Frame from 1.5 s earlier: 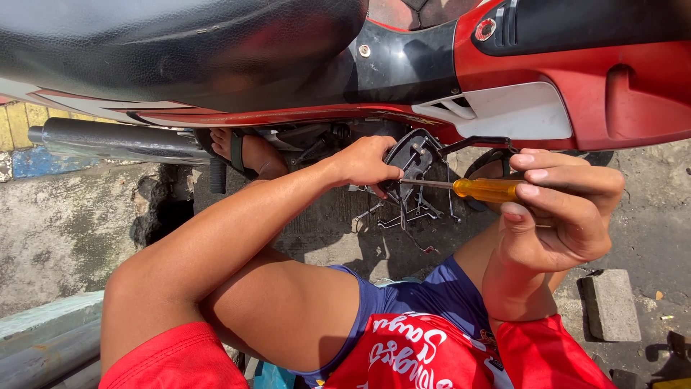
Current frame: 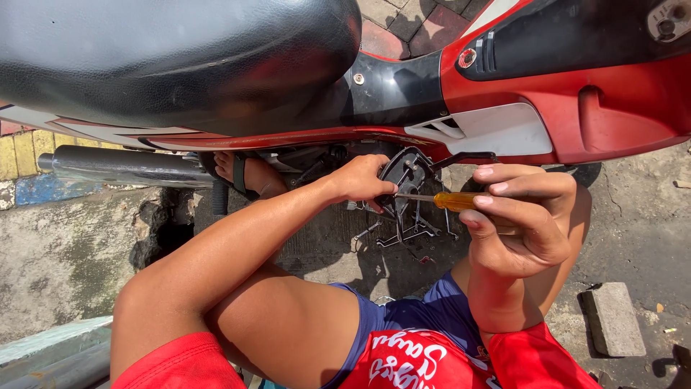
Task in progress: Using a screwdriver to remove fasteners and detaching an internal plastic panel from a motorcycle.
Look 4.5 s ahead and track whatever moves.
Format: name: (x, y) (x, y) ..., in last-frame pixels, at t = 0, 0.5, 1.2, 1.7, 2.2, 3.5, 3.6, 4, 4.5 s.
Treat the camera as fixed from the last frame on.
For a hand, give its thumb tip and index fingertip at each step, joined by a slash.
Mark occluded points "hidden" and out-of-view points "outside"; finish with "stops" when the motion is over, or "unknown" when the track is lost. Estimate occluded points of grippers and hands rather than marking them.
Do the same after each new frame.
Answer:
yellow-handled screwdriver: (449, 200) (452, 204) (450, 201) (449, 198) (456, 196) (424, 190) (413, 195) stops
left hand: (396, 188)/(391, 169) (395, 187)/(391, 180) (396, 188)/(393, 176) (396, 188)/(392, 182) (394, 187)/(392, 181) (391, 179)/(393, 177) (389, 179)/(392, 177) stops
right hand: (471, 209)/(483, 201) (475, 220)/(495, 202) (479, 217)/(484, 193) (477, 218)/(494, 187) (486, 207)/(500, 183) (409, 196)/(416, 182) (401, 204)/(408, 194) (398, 201)/(403, 194) (403, 198)/(402, 190)

